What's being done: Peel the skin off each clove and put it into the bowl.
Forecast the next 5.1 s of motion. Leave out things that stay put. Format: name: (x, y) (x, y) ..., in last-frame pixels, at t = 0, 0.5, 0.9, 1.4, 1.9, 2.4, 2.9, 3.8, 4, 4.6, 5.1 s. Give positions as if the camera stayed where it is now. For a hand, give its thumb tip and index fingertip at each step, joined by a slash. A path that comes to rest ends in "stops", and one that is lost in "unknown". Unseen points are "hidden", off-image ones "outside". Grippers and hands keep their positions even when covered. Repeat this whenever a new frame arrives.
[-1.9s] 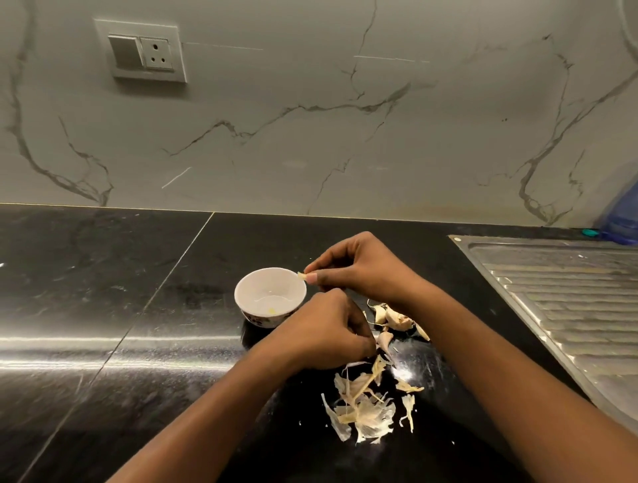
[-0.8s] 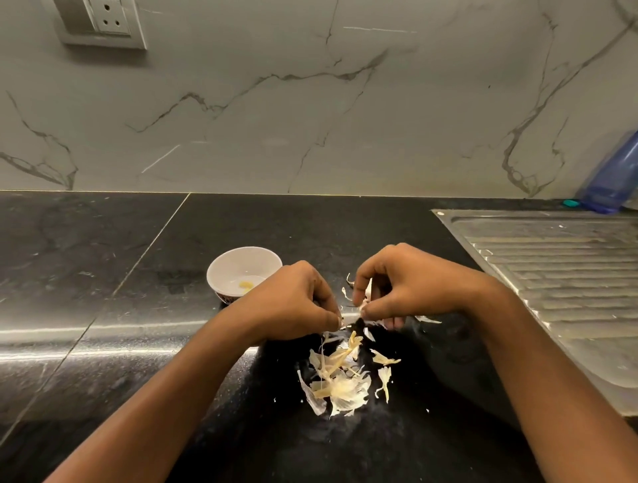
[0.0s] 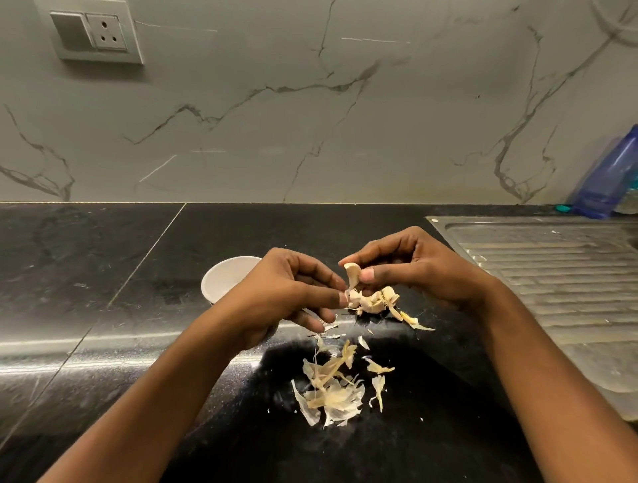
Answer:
curved garlic clove: (353, 274) (339, 268) (339, 267) (336, 268) (333, 266) (332, 274) (333, 267) (334, 267) (333, 264) (333, 269) (332, 259)
left hand: (341, 304)/(341, 293) (340, 280)/(335, 265) (340, 281)/(336, 265) (337, 281)/(332, 269) (334, 281)/(330, 269) (331, 284)/(330, 276) (329, 277)/(332, 262) (327, 279)/(334, 264) (327, 277)/(333, 260) (326, 282)/(332, 265) (322, 272)/(331, 253)
right hand: (367, 276)/(347, 262) (353, 269)/(344, 260) (353, 265)/(344, 259) (348, 266)/(340, 259) (345, 270)/(340, 260) (336, 272)/(332, 269) (345, 270)/(340, 267) (344, 270)/(342, 269) (344, 264)/(342, 265) (341, 277)/(341, 273) (347, 263)/(346, 261)

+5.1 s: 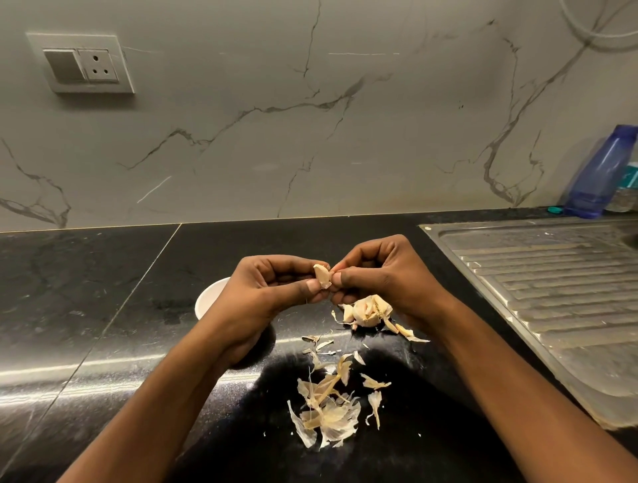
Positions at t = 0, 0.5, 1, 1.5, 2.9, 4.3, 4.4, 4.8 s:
curved garlic clove: (322, 276) (321, 276) (322, 270) (325, 274) (358, 443) (348, 291) (347, 289) (342, 286)
left hand: (312, 289)/(321, 270) (315, 289)/(323, 272) (313, 288)/(326, 266) (315, 295)/(317, 272) (323, 308)/(328, 320) (337, 297)/(347, 298) (334, 296)/(344, 293) (328, 292)/(338, 287)
right hand: (338, 279)/(336, 276) (338, 278)/(334, 275) (341, 271)/(338, 271) (345, 277)/(337, 271) (358, 329)/(348, 324) (353, 303)/(353, 288) (354, 307)/(352, 285) (353, 302)/(350, 282)

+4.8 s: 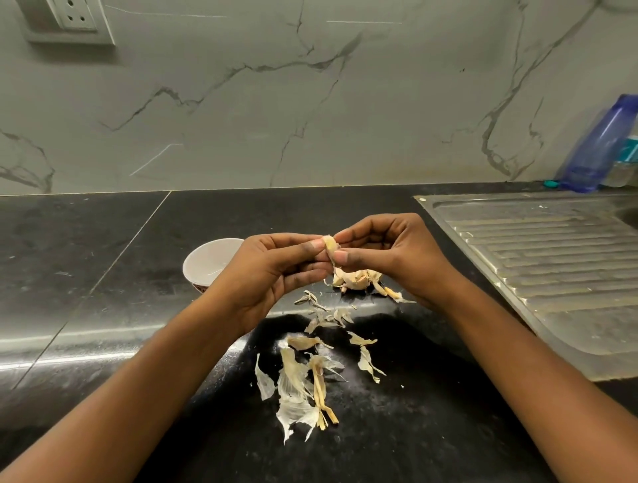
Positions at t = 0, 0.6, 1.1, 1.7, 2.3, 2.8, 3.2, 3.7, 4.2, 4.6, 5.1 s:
curved garlic clove: (331, 245) (329, 244) (331, 250) (329, 250) (333, 250) (326, 246) (328, 247) (326, 243) (323, 241) stops
left hand: (316, 251)/(327, 246) (326, 257)/(325, 241) (325, 262)/(326, 245) (329, 264)/(329, 247) (322, 262)/(334, 246) (320, 260)/(328, 242) (320, 253)/(331, 243) (319, 249)/(332, 242) (319, 253)/(320, 235) (318, 251)/(322, 233) (319, 250)/(315, 229)
right hand: (342, 260)/(340, 242) (342, 252)/(337, 247) (338, 254)/(340, 256) (336, 253)/(339, 253) (349, 247)/(344, 252) (338, 246)/(336, 248) (338, 243)/(335, 249) (340, 237)/(331, 246) (337, 244)/(334, 241) (340, 243)/(330, 241) (336, 246)/(330, 250)

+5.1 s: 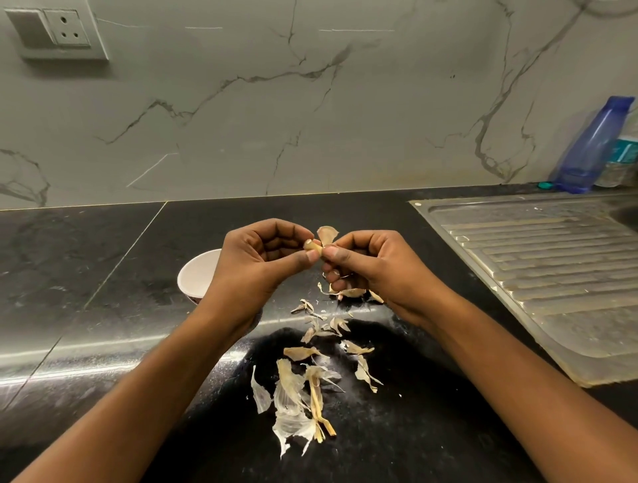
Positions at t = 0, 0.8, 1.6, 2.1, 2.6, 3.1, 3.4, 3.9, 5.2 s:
curved garlic clove: (314, 247) (318, 255) (304, 240) (302, 235) (318, 250) (317, 248) (316, 247) (320, 250) (318, 253)
papery piece of garlic skin: (327, 236) (326, 235) (345, 229) (317, 292) (305, 319) stops
left hand: (313, 259)/(308, 238) (320, 265)/(321, 245) (289, 237)/(300, 227) (291, 232)/(298, 226) (305, 252)/(314, 241) (304, 249)/(316, 241) (304, 245)/(315, 237) (312, 250)/(323, 250) (309, 261)/(323, 251)
right hand: (330, 254)/(325, 259) (331, 252)/(326, 260) (349, 240)/(349, 252) (333, 288)/(325, 281) (329, 260)/(324, 256) (335, 251)/(327, 252) (331, 258)/(324, 253) (329, 261)/(331, 256) (332, 260)/(326, 260)

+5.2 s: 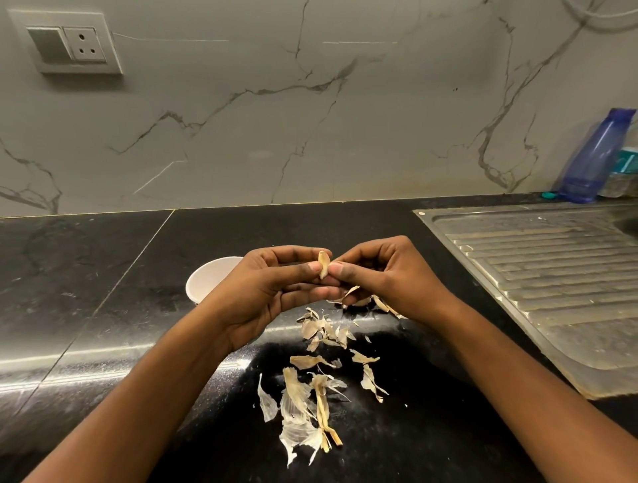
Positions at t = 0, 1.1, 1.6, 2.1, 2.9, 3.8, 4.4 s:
right hand: (338, 269)/(332, 269) (337, 278)/(336, 286) (340, 269)/(339, 274) (335, 267)/(327, 270) (338, 267)/(335, 271) (342, 269)/(342, 271) (342, 263)/(336, 262)

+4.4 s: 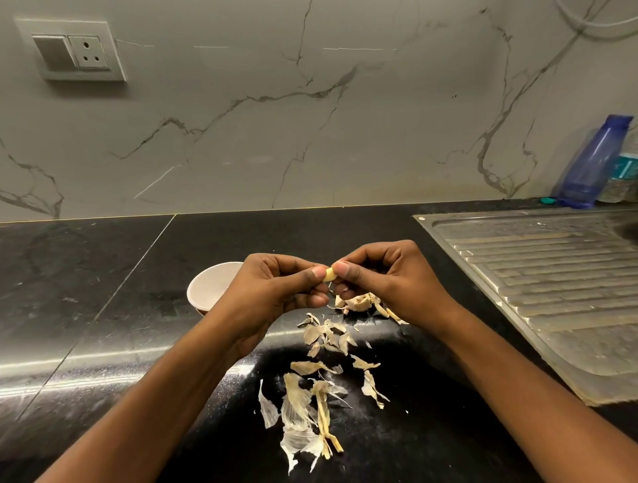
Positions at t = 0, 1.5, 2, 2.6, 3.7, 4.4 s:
curved garlic clove: (329, 274) (228, 275) hidden hidden hidden hidden
plump unpeeled garlic clove: hidden hidden hidden (333, 298) (328, 272) (328, 276)
left hand: (318, 277)/(326, 276) (235, 259)/(225, 274) (261, 264)/(251, 277) (313, 290)/(317, 286) (326, 276)/(328, 272) (326, 282)/(330, 272)
right hand: (343, 269)/(336, 268) (327, 293)/(322, 296) (338, 306)/(326, 289) (331, 298)/(326, 288) (336, 289)/(326, 264) (336, 282)/(330, 278)

